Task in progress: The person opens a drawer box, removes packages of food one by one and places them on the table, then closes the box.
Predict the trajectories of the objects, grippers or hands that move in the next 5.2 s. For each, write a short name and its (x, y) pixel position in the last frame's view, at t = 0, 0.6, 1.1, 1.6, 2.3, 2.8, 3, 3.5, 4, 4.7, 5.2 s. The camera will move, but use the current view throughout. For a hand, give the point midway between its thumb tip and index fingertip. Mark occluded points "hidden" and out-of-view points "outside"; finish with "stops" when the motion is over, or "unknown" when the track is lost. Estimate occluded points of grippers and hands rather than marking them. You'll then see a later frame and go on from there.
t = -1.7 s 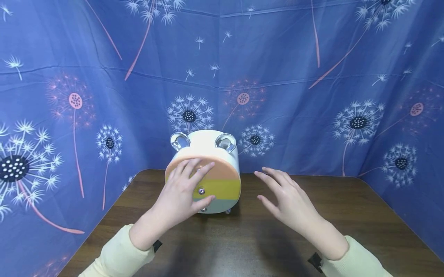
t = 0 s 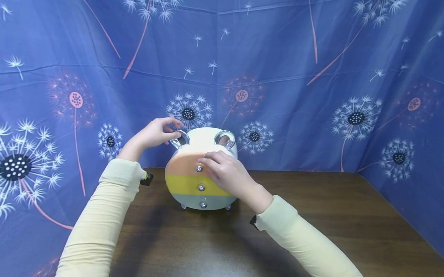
peach-orange drawer with silver knob: (196, 164) (196, 164) (196, 164) (192, 162) (192, 162) (192, 163) (191, 164) (193, 165) (193, 168) (193, 173) (193, 179)
right hand: (205, 166) (198, 168) (197, 170) (197, 170) (197, 169) (197, 170) (197, 171) (195, 175) (194, 180) (193, 189) (191, 196)

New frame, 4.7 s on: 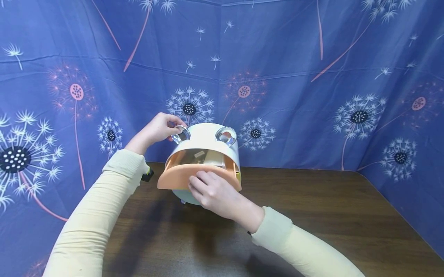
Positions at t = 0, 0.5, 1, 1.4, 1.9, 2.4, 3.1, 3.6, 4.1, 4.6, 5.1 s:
peach-orange drawer with silver knob: (194, 170) (194, 176) (194, 179) stops
clear plastic food packet: (201, 158) (201, 158) (201, 158) (201, 158) (201, 158) (201, 158) (201, 158) (201, 158) (201, 158) (201, 158) (185, 166)
right hand: (194, 185) (192, 193) (187, 198) (187, 200) (188, 201) (187, 201) (203, 166) (212, 162) (212, 174) (211, 177) (202, 183)

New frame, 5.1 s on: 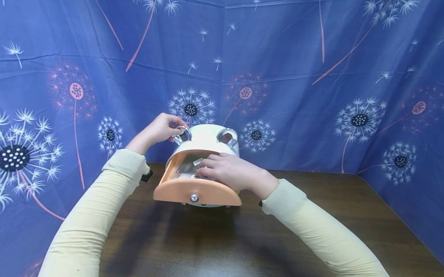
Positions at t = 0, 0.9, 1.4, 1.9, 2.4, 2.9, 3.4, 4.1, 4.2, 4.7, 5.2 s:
clear plastic food packet: (193, 167) (194, 167) (193, 164) (191, 161) (191, 159) (191, 158) (189, 157) (189, 157) (189, 157) (190, 150) (210, 136)
right hand: (204, 185) (203, 182) (202, 175) (201, 171) (203, 164) (203, 157) (203, 154) (201, 159) (200, 159) (206, 143) (230, 130)

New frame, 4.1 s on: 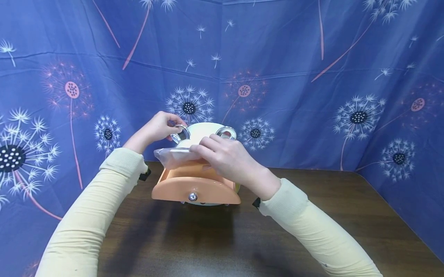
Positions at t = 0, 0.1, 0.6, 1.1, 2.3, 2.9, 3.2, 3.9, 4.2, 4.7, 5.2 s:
clear plastic food packet: (185, 156) (185, 156) (185, 149) (206, 134) (269, 126) (273, 136) (271, 141) (270, 152) (270, 159) (267, 168) (265, 173)
right hand: (199, 158) (198, 158) (204, 142) (228, 129) (288, 125) (293, 134) (288, 142) (287, 151) (286, 157) (281, 167) (280, 172)

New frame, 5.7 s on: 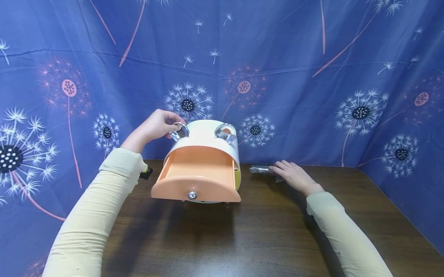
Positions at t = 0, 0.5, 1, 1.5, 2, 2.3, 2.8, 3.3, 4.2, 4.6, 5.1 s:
right hand: (281, 171) (280, 177) (279, 182) (280, 184) (281, 184) (280, 180) (276, 171) (276, 158) (257, 155) (244, 159) (226, 170)

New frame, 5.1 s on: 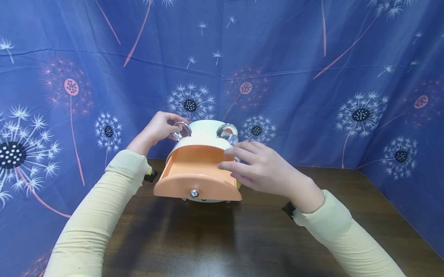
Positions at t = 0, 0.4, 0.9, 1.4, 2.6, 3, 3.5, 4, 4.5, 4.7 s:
peach-orange drawer with silver knob: (198, 175) (198, 175) (198, 175) (196, 175) (197, 173) (198, 172) (198, 167) (197, 163) (195, 160) (195, 159)
right hand: (229, 169) (217, 182) (201, 197) (194, 201) (194, 196) (193, 194) (196, 188) (198, 181) (198, 176) (199, 174)

